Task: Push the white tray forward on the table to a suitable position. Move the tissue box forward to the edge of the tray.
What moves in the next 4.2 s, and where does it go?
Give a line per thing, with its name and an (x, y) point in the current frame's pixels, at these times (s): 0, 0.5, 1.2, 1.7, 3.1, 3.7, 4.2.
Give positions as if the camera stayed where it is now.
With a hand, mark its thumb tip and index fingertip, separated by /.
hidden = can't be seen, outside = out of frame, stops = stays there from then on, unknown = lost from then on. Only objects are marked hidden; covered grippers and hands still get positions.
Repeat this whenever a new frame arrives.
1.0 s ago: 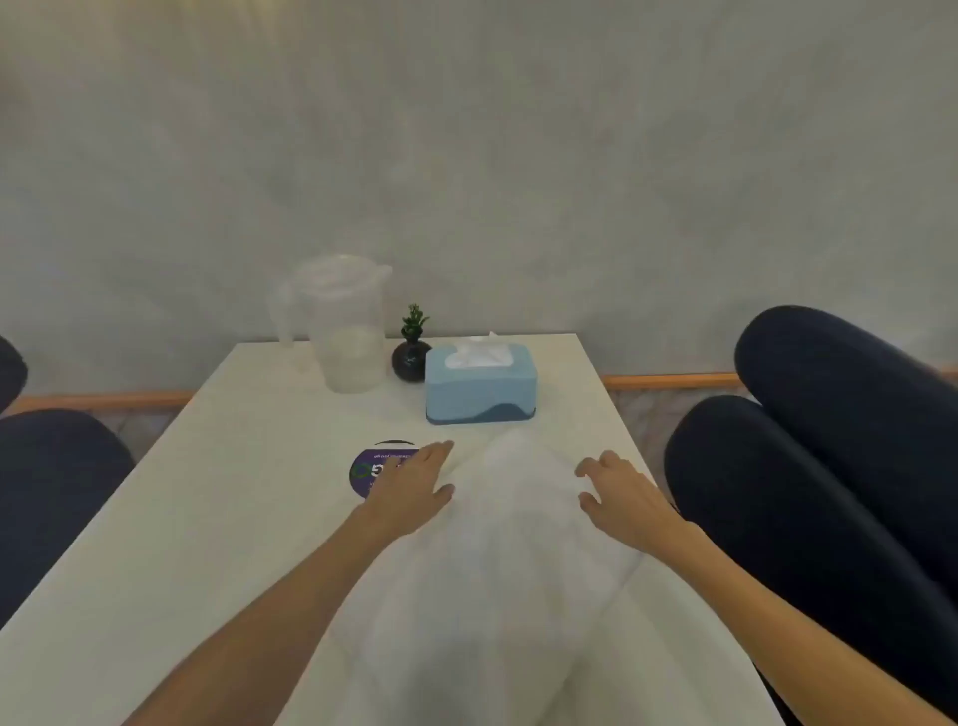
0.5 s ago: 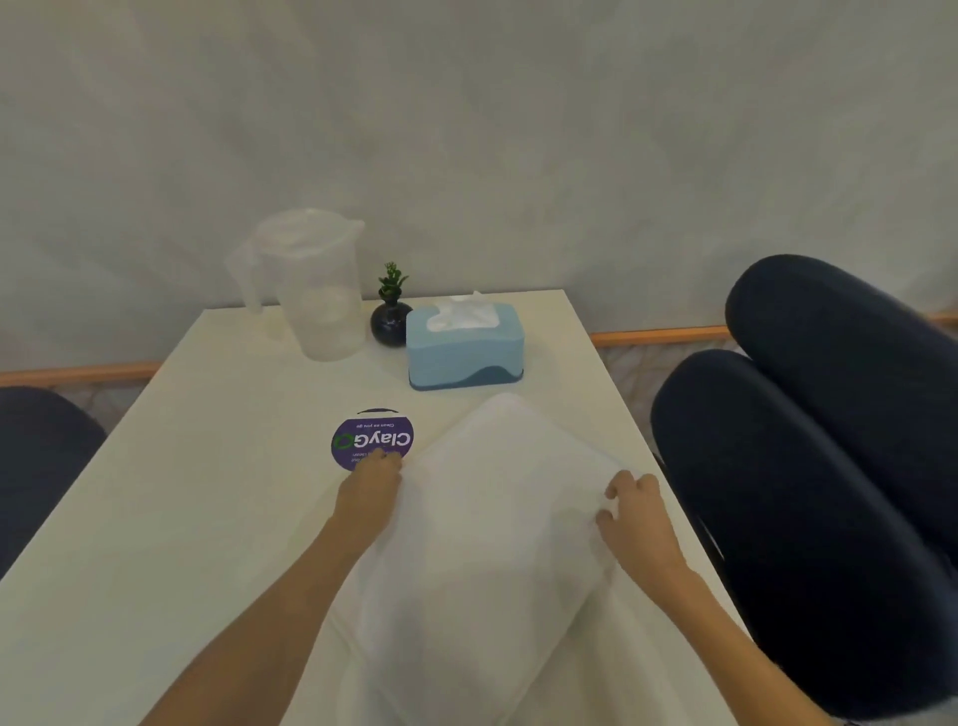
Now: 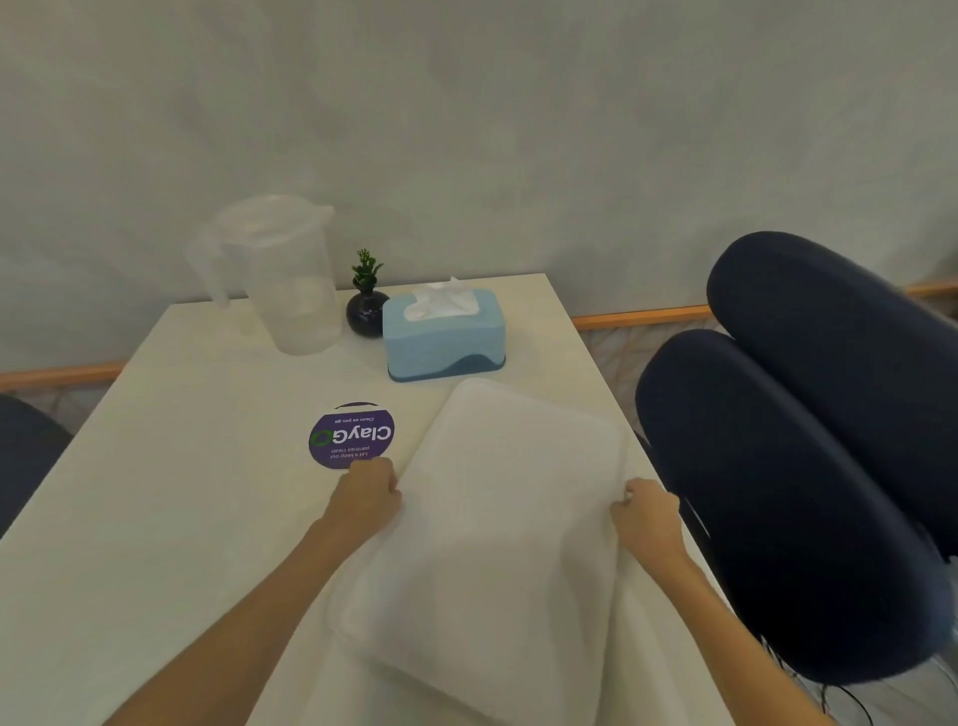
white plastic tray: (494, 531) (543, 508) (547, 508) (542, 507) (528, 497) stops
light blue tissue box: (445, 332) (445, 332) (445, 332) (445, 332) (477, 320) (513, 286) (512, 281)
left hand: (389, 492)/(388, 491) (440, 507)/(438, 507) (446, 505)/(441, 504) (444, 502)/(437, 500) (450, 316)/(426, 322) (489, 278)/(468, 287) (485, 274)/(455, 283)
right hand: (624, 505)/(622, 514) (647, 455)/(626, 467) (637, 444)/(630, 436) (635, 446)/(628, 435) (511, 307)/(519, 295) (548, 278)/(550, 268) (543, 277)/(551, 258)

